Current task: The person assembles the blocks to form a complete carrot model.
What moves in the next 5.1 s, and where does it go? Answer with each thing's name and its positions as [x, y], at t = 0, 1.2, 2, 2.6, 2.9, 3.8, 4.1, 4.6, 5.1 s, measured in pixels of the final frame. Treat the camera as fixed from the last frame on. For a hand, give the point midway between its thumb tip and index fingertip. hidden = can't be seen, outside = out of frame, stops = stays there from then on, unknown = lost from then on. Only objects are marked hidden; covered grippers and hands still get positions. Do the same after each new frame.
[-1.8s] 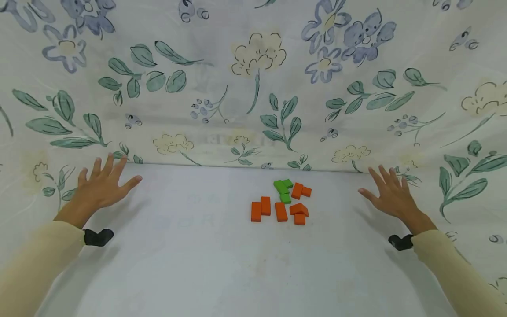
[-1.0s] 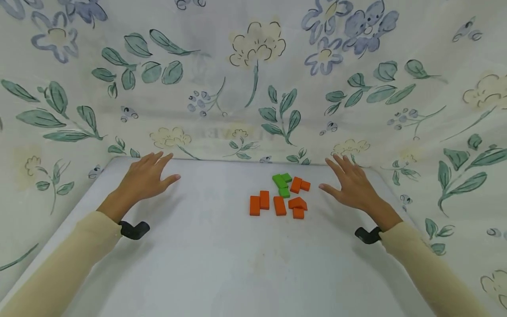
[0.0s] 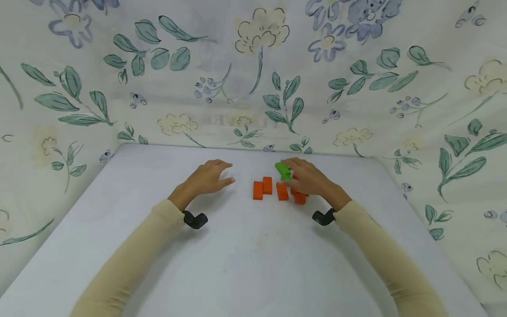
orange rectangular block: [258, 190] [256, 190] [220, 197] stops
orange rectangular block: [268, 185] [267, 185] [267, 185] [266, 185] [260, 184] [230, 198] stops
left hand: [227, 174] [253, 191] [217, 198] stops
right hand: [276, 173] [262, 188] [262, 187] [262, 187] [255, 185] [225, 199] stops

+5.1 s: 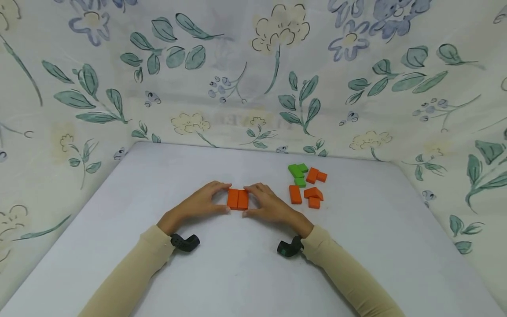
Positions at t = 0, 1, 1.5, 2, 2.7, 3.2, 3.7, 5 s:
orange rectangular block: [295, 195] [295, 195] [293, 196] [289, 193] [268, 195] [256, 199] stops
right hand: [238, 201] [290, 196] [289, 198] [285, 195] [264, 197] [252, 200] [248, 202] [255, 201]

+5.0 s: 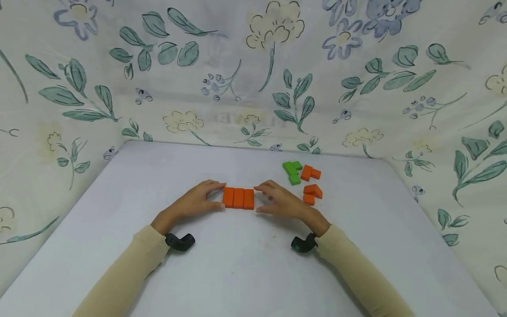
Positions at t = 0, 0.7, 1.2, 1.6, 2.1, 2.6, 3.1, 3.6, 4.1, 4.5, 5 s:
small orange square block: [309, 200] [308, 199] [309, 199] [308, 199] [308, 200] [305, 198] [284, 197] [257, 203] [240, 210] [234, 211] [234, 211]
right hand: [251, 200] [307, 201] [302, 201] [302, 201] [305, 203] [303, 202] [282, 200] [254, 205] [238, 212] [231, 213] [231, 214]

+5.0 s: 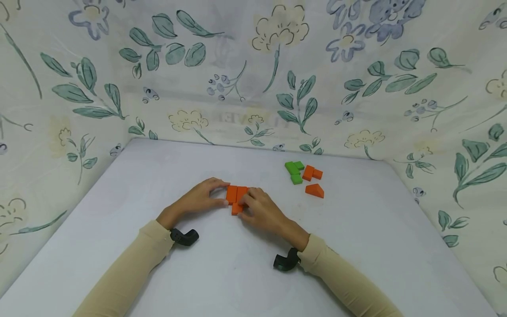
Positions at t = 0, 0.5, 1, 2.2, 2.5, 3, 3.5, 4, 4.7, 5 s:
small orange square block: [318, 174] [318, 174] [318, 174] [318, 174] [318, 174] [318, 174] [319, 174] [320, 174] [321, 166] [299, 170]
right hand: [235, 211] [235, 212] [235, 212] [235, 211] [240, 199] [309, 160] [312, 174] [314, 174] [318, 168] [296, 171]

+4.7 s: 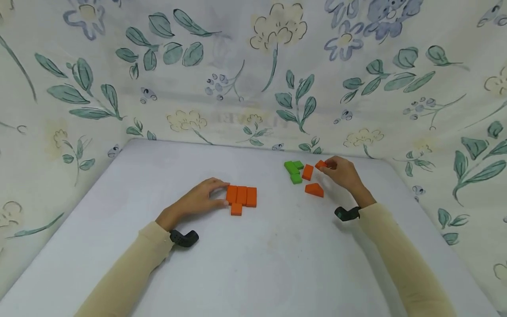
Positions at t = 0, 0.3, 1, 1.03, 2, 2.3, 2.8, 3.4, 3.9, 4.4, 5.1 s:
small orange square block: [321, 166] [299, 169] [252, 204] [251, 204] [246, 210] stops
right hand: [318, 167] [295, 171] [250, 204] [250, 205] [243, 212] [243, 211] [243, 211] [252, 196] [300, 161] [305, 173] [308, 177]

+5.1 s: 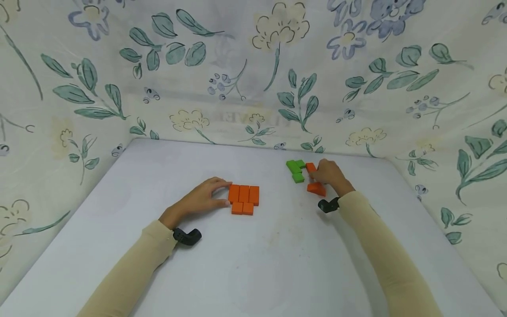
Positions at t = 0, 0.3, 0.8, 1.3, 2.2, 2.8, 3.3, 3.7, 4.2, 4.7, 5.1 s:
orange rectangular block: [312, 170] [315, 166] [319, 158] [297, 164] [259, 196] [241, 216] stops
right hand: [310, 176] [313, 172] [319, 162] [299, 168] [260, 199] [242, 218] [242, 219] [243, 219] [244, 218] [243, 217] [276, 188]

